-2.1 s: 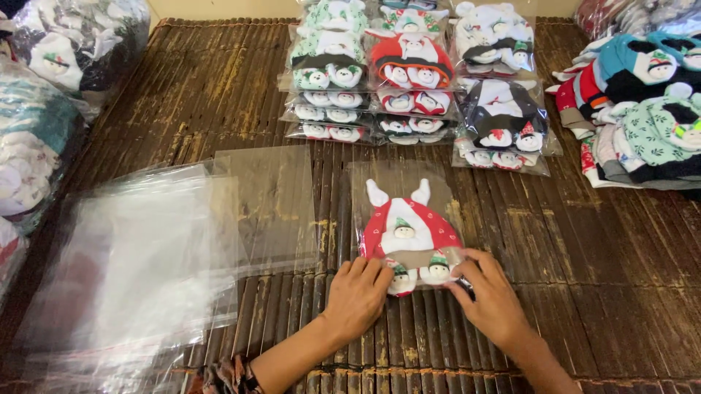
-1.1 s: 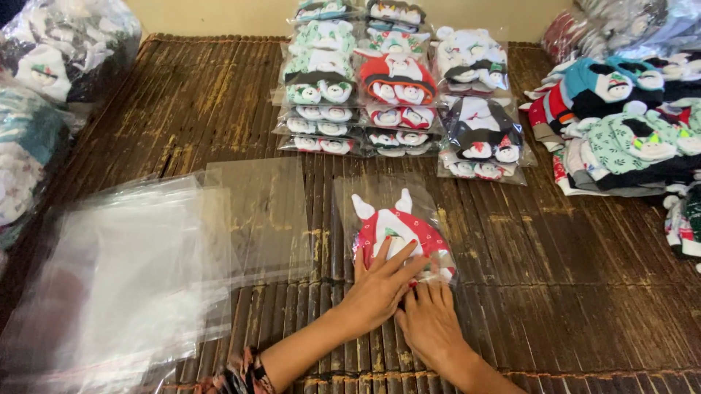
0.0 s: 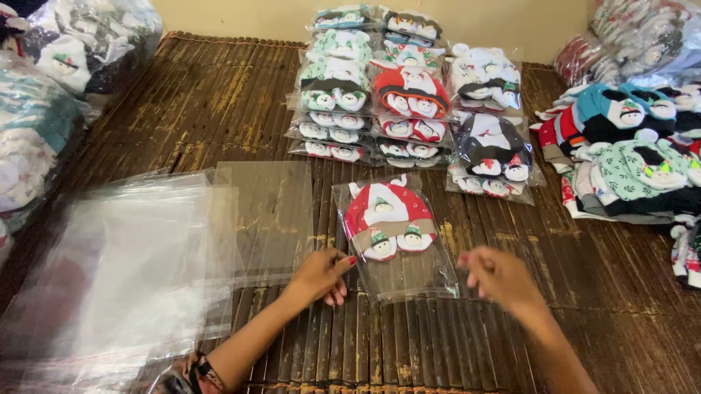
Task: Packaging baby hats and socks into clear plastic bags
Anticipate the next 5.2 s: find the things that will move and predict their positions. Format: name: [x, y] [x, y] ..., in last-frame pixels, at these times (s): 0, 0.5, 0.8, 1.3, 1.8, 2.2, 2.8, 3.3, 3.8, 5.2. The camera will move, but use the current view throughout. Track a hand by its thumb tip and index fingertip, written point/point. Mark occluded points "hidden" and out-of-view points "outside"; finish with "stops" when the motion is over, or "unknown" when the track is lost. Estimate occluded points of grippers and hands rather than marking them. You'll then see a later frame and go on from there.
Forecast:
red and white baby hat with socks: [389, 217] [391, 217] [393, 218] [403, 212] [397, 222] [417, 205] [502, 129] [505, 122] stops
clear plastic bag: [394, 238] [397, 243] [398, 244] [403, 215] [396, 225] [417, 208] [501, 132] [505, 124] stops
mint green leaf-print baby hat: [641, 170] [641, 170] [641, 170] [641, 170] [641, 170] [641, 170] [641, 170] [641, 170] [641, 170] [599, 230]
mint green baby sock: [693, 162] [693, 162] [693, 162] [693, 162] [693, 162] [693, 162] [693, 162] [693, 162] [693, 162] [662, 229]
mint green baby sock: [660, 169] [660, 169] [660, 169] [660, 169] [660, 169] [660, 169] [660, 169] [660, 169] [660, 169] [614, 235]
stack of patterned baby hats: [630, 193] [630, 193] [630, 193] [630, 193] [630, 193] [630, 193] [630, 193] [630, 193] [629, 181] [598, 252]
left hand: [351, 259]/[347, 261] [349, 258]/[345, 257] [352, 263]/[350, 263] [353, 244]/[355, 244] [350, 237]/[337, 241] [374, 239]/[370, 217] [462, 151]/[461, 139] [462, 156]/[457, 127] [440, 306]/[442, 301] [439, 302]/[447, 295]
right hand: [467, 256]/[462, 264] [451, 247]/[449, 254] [453, 247]/[450, 255] [461, 241]/[454, 241] [449, 236]/[447, 234] [459, 233]/[456, 210] [542, 149]/[535, 138] [562, 147]/[557, 136] [599, 214]/[565, 174] [560, 280]/[527, 250]

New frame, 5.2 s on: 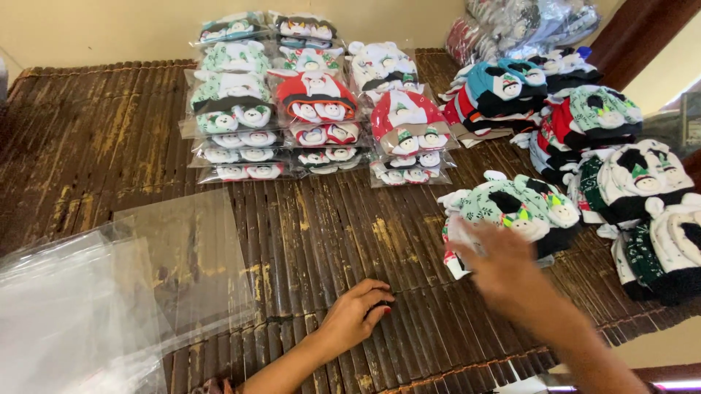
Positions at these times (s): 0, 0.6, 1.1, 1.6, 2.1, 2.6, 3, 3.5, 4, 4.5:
mint green leaf-print baby hat: [506, 213] [499, 213] [483, 146] [328, 276] [339, 269] [334, 266] [334, 266] [334, 266] [336, 261] [338, 254]
mint green baby sock: [554, 204] hidden hidden [351, 266] [364, 267] [362, 264] [386, 218] [392, 234] stops
mint green baby sock: [518, 217] hidden hidden [322, 280] [328, 276] [328, 273] [328, 273] [325, 272] [379, 229] [386, 246]
left hand: [384, 310]/[391, 300] [384, 311]/[391, 301] [352, 261]/[357, 245] [292, 257]/[279, 234] [317, 277]/[307, 233] [296, 258]/[287, 230] [294, 253]/[293, 234] [284, 247]/[283, 229] [343, 316]/[337, 287] [330, 282]/[328, 278]
right hand: [485, 262]/[452, 242] [538, 237]/[498, 202] [500, 154]/[507, 127] [352, 288]/[331, 253] [358, 251]/[370, 239] [367, 291]/[357, 255] [408, 234]/[397, 211] [335, 302]/[316, 268] [404, 219]/[392, 220] [407, 237]/[402, 234]

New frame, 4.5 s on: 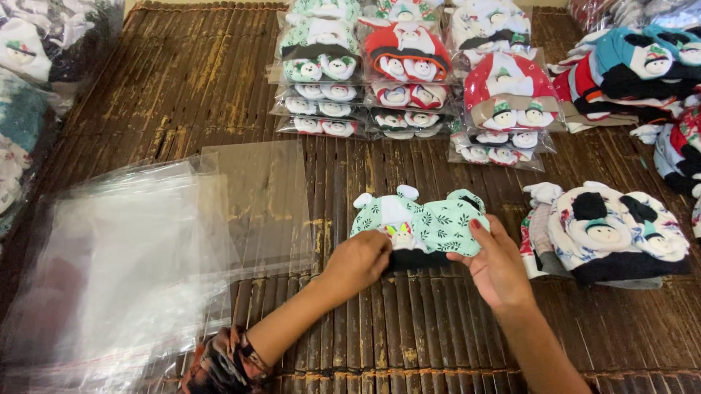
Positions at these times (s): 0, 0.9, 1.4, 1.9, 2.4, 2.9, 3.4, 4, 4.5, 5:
mint green baby sock: [469, 202] [469, 202] [469, 202] [469, 202] [469, 202] [465, 213] [467, 228] [442, 253] [421, 274] [428, 276]
mint green baby sock: [449, 228] [384, 274] [383, 275] [380, 283] [391, 283] stops
left hand: [383, 254]/[383, 250] [372, 243]/[379, 237] [376, 244]/[383, 231] [368, 240]/[377, 228] [389, 257]/[391, 248] [396, 254]/[395, 253] [404, 249]/[403, 245] [416, 247]/[417, 245] [400, 265]/[419, 250] [405, 268]/[418, 252]
right hand: [475, 222]/[469, 218] [393, 297]/[386, 267] [391, 289]/[391, 267] [391, 296]/[390, 280] [415, 283]/[412, 272] [464, 252]/[459, 220] [488, 234]/[482, 226] [417, 284]/[403, 262] [429, 287]/[425, 268] [448, 292]/[437, 266]

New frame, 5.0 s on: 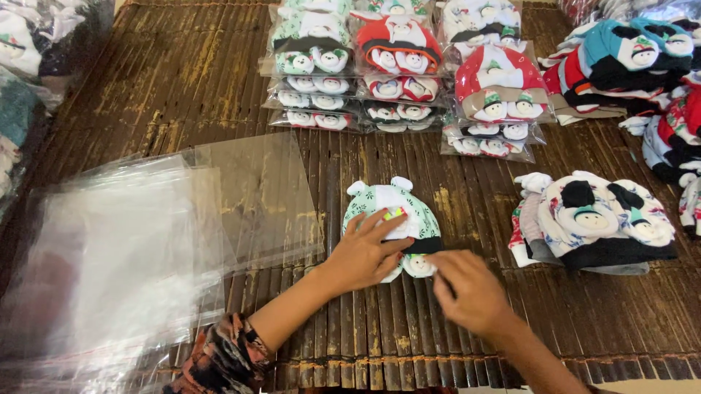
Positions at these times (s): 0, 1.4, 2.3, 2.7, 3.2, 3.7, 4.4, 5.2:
mint green leaf-print baby hat: [391, 219] [389, 220] [387, 220] [387, 220] [387, 220] [379, 226] [445, 288] [391, 267]
mint green baby sock: [418, 264] [416, 266] [419, 267] [419, 267] [419, 267] [414, 268] [496, 335] [437, 304]
mint green baby sock: [389, 273] [384, 272] [379, 271] [379, 271] [379, 271] [375, 275] [454, 353] [404, 319]
clear plastic bag: [254, 199] [254, 199] [256, 196] [329, 195] [346, 190] [351, 188] [337, 202] [334, 198]
left hand: [396, 257]/[410, 241] [364, 287]/[369, 274] [263, 228]/[262, 227] [339, 228]/[336, 228] [354, 223]/[352, 222] [348, 204]/[356, 204] [351, 253]/[367, 240] [369, 222]/[377, 220]
right hand: [438, 280]/[428, 255] [420, 283]/[419, 265] [443, 262]/[437, 252] [388, 227]/[383, 230] [416, 204]/[414, 219] [374, 229]/[405, 207] [469, 286]/[458, 251] [412, 257]/[409, 213]

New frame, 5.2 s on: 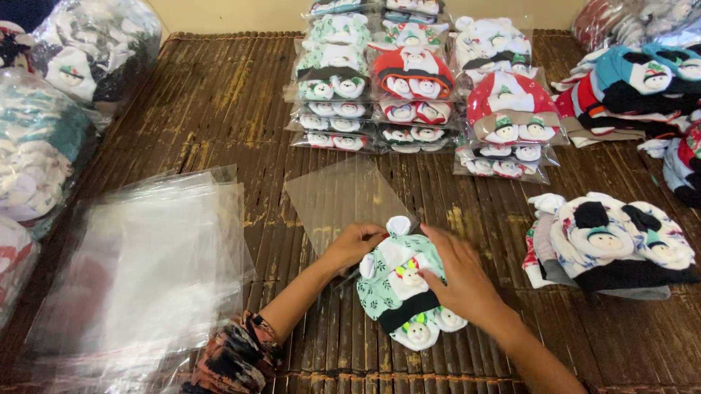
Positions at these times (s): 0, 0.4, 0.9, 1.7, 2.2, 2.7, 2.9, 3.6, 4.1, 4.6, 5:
mint green leaf-print baby hat: [403, 280] [407, 282] [406, 280] [388, 264] [385, 255] [372, 246] [375, 241] [367, 224] [386, 245] [394, 263] [391, 253]
mint green baby sock: [449, 318] hidden hidden [422, 292] [417, 291] [411, 273] [412, 271] [400, 255] [418, 286] [429, 310] [418, 289]
mint green baby sock: [416, 333] [418, 333] [416, 333] [398, 314] [390, 309] [388, 299] [391, 291] [373, 267] [386, 297] [405, 328] [385, 297]
clear plastic bag: [348, 212] [337, 217] [339, 210] [350, 216] [346, 215] [347, 214] [349, 211] [349, 202] [371, 219] [384, 243] [377, 235]
left hand: [383, 237]/[391, 235] [385, 236]/[398, 226] [402, 244]/[412, 222] [405, 252]/[411, 244] [407, 263]/[412, 238] [399, 262]/[416, 247] [397, 304]/[390, 239] [349, 273]/[352, 249] [347, 290]/[360, 286] [407, 314]/[415, 273] [403, 304]/[421, 278]
right hand: [425, 271]/[422, 227] [391, 279]/[387, 253] [404, 289]/[396, 276] [420, 258]/[425, 250] [422, 259]/[420, 246] [423, 249]/[438, 210] [433, 265]/[425, 213] [422, 234]/[414, 219] [446, 262]/[445, 255] [452, 318]/[451, 312] [407, 324]/[411, 303]

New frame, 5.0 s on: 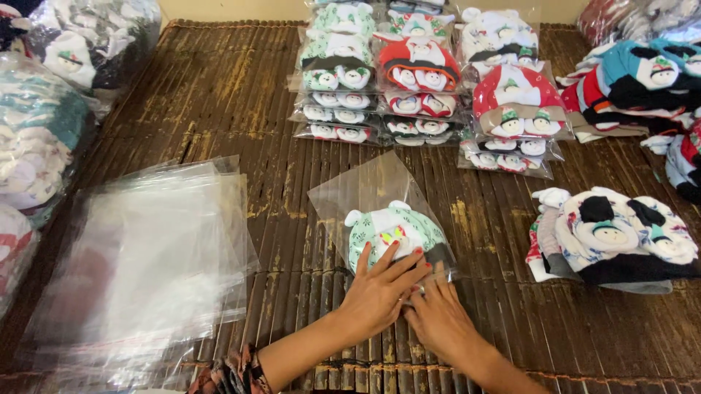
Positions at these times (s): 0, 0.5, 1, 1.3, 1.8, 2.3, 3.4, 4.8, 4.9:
mint green leaf-print baby hat: [394, 243] [362, 211] [361, 203] [369, 203] [373, 208] [375, 197] [389, 236] [259, 142] [262, 140]
mint green baby sock: [421, 279] [408, 252] [395, 225] [402, 226] [396, 237] [398, 218] [404, 278] [277, 168] [278, 167]
mint green baby sock: [388, 285] [367, 253] [372, 241] [377, 241] [367, 248] [368, 227] [369, 277] [249, 171] [249, 169]
clear plastic bag: [380, 224] [378, 226] [382, 231] [388, 229] [384, 240] [383, 224] [390, 246] [262, 148] [265, 146]
left hand: [405, 293]/[424, 267] [410, 286]/[424, 260] [364, 269]/[369, 268] [342, 249]/[343, 251] [336, 252]/[334, 252] [337, 233]/[339, 234] [337, 272]/[333, 251] [232, 159]/[218, 144] [235, 157]/[219, 143]
right hand: [408, 314]/[412, 294] [371, 258]/[364, 231] [429, 323]/[412, 293] [451, 216]/[448, 213] [444, 232]/[442, 239] [446, 215]/[438, 219] [443, 279]/[441, 265] [438, 273]/[429, 267] [435, 272]/[428, 265]

